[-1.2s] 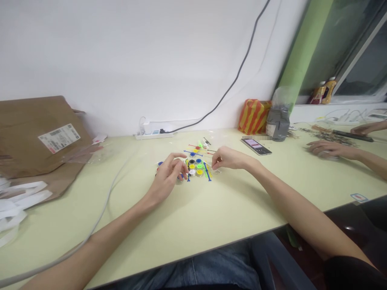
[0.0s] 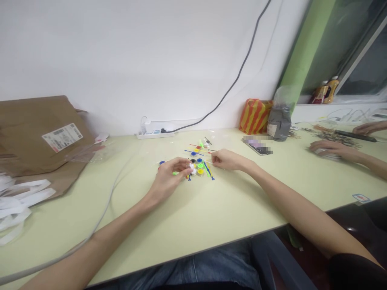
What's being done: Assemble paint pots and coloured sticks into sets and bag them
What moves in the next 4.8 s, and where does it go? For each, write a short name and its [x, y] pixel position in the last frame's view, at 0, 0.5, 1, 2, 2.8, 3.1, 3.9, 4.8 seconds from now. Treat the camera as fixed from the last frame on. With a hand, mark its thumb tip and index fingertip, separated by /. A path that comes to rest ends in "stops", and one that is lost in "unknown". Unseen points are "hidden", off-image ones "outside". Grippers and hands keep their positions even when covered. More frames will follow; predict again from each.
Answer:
white paint pot: [192, 166] [192, 165] [191, 164] hidden [190, 165] [190, 166] [215, 160] hidden
white stick: hidden [189, 161] [192, 162] [193, 171] [190, 165] [198, 163] [212, 159] hidden
left hand: [195, 168]/[192, 165] [195, 170]/[190, 166] [193, 168]/[195, 161] [192, 165]/[183, 154] [188, 168]/[193, 156] [195, 174]/[192, 150] [188, 172]/[199, 156] [186, 171]/[197, 157]
right hand: [216, 165]/[217, 165] [195, 161]/[196, 166] [192, 163]/[197, 168] [188, 172]/[189, 170] [194, 165]/[192, 165] [195, 162]/[192, 164] [219, 162]/[219, 161] [201, 160]/[199, 161]

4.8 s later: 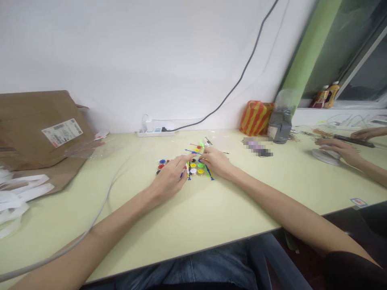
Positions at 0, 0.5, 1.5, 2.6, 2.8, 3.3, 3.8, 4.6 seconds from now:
blue paint pot: [200, 160] [194, 159] [191, 163] [191, 165] [192, 165] [187, 165] [197, 155] [216, 159]
blue stick: [209, 172] [209, 172] [208, 164] [187, 164] [188, 166] [185, 166] [199, 155] [213, 160]
left hand: [187, 170]/[198, 156] [194, 172]/[195, 150] [190, 169]/[188, 166] [193, 170]/[193, 165] [195, 172]/[195, 164] [189, 168]/[192, 165] [191, 169]/[192, 152] [187, 173]/[195, 175]
right hand: [202, 160]/[199, 161] [196, 159]/[193, 160] [210, 161]/[209, 165] [193, 165]/[196, 164] [193, 167]/[199, 164] [193, 167]/[192, 164] [200, 156]/[197, 158] [209, 161]/[206, 160]

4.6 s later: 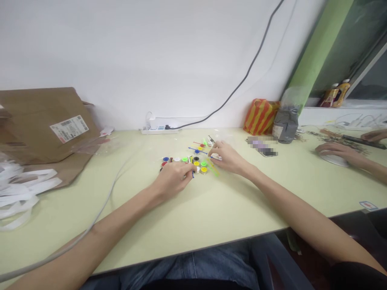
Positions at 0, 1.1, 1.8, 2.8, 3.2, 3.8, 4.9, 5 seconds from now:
blue stick: [216, 158] hidden hidden hidden hidden hidden hidden [225, 165]
green paint pot: [204, 164] [194, 163] [195, 163] [196, 161] [195, 160] [193, 163] [200, 155] [207, 150]
green stick: [213, 168] [213, 168] [204, 160] [190, 161] [192, 160] [191, 162] [202, 154] [207, 151]
left hand: [190, 171]/[197, 173] [195, 167]/[196, 159] [199, 167]/[197, 163] [200, 166]/[200, 167] [199, 164]/[200, 167] [194, 158]/[195, 157] [195, 162]/[192, 147] [194, 163]/[192, 148]
right hand: [212, 160]/[209, 158] [208, 162]/[210, 164] [198, 158]/[203, 157] [200, 158]/[199, 160] [203, 160]/[198, 165] [201, 166]/[190, 163] [203, 157]/[205, 157] [210, 155]/[211, 155]

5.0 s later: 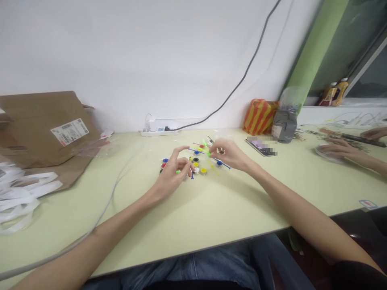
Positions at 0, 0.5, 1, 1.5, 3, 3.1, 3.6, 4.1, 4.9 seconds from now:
green paint pot: [207, 151] hidden hidden hidden hidden hidden hidden hidden [214, 161]
yellow paint pot: [203, 171] [203, 171] [203, 171] [203, 171] [194, 160] [194, 162] [196, 163] [193, 165] [197, 158]
yellow stick: [215, 169] [215, 169] [215, 169] [214, 166] [205, 167] [201, 165] [200, 168] [189, 162] [196, 156]
left hand: [193, 164]/[191, 150] [191, 166]/[197, 156] [191, 167]/[197, 157] [193, 167]/[198, 160] [197, 165]/[196, 163] [197, 165]/[197, 165] [198, 169]/[200, 164] [199, 171]/[201, 171] [193, 165]/[194, 148]
right hand: [210, 155]/[211, 156] [215, 161]/[217, 163] [221, 161]/[221, 163] [212, 161]/[214, 163] [202, 161]/[205, 162] [198, 163]/[203, 161] [197, 164]/[200, 162] [195, 168]/[201, 166] [199, 161]/[200, 160]

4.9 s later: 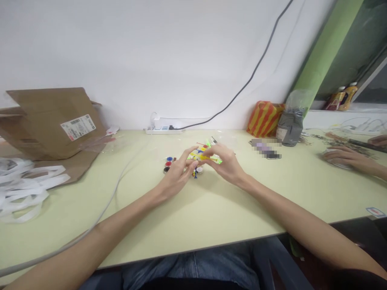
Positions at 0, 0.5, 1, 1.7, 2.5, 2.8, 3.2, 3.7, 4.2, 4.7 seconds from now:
yellow paint pot: [201, 157] [216, 168] [217, 168] [219, 169] hidden hidden hidden hidden hidden hidden
yellow stick: [201, 155] hidden hidden [224, 171] hidden hidden hidden hidden hidden hidden
black paint pot: [199, 159] [199, 159] [199, 159] hidden hidden hidden [195, 161] [191, 161] stops
left hand: [197, 164]/[199, 148] [192, 167]/[204, 160] [186, 165]/[198, 155] [189, 163]/[193, 149] [186, 161]/[192, 156] [185, 161]/[191, 156] [196, 163]/[195, 160] [192, 164]/[192, 162] [190, 162]/[187, 160] [191, 163]/[187, 161]
right hand: [203, 160]/[204, 159] [212, 172]/[217, 172] [207, 162]/[203, 158] [200, 153]/[199, 155] [191, 170]/[192, 168] [193, 164]/[194, 166] [197, 153]/[199, 158] [198, 160]/[199, 163] [197, 163]/[197, 162] [194, 162]/[199, 165]

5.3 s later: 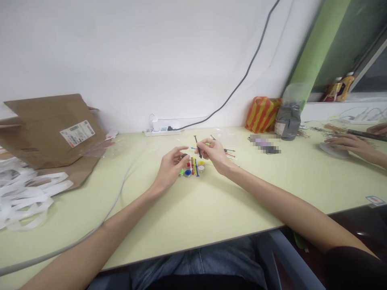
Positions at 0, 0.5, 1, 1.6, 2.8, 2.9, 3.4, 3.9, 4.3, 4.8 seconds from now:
black paint pot: [183, 155] [191, 161] [194, 159] [192, 158] [219, 169] [219, 169] [200, 150] [201, 158] stops
black stick: [198, 146] [193, 160] [195, 159] [191, 160] [214, 169] [214, 169] [197, 148] [203, 157] stops
small clear plastic bag: hidden hidden hidden hidden hidden hidden hidden [219, 131] [223, 137] [228, 115]
left hand: [192, 157]/[191, 150] [199, 164]/[199, 161] [199, 164]/[200, 158] [195, 162]/[198, 153] [190, 164]/[197, 149] [190, 164]/[197, 149] [187, 162]/[193, 147] [187, 162]/[193, 147] [186, 162]/[192, 147] [187, 159]/[191, 147]
right hand: [196, 143]/[199, 148] [194, 160]/[194, 162] [196, 160]/[198, 160] [196, 161]/[194, 161] [224, 172]/[223, 172] [224, 173]/[223, 172] [202, 152]/[201, 152] [205, 140]/[204, 140] [227, 142]/[223, 136] [232, 122]/[229, 123]

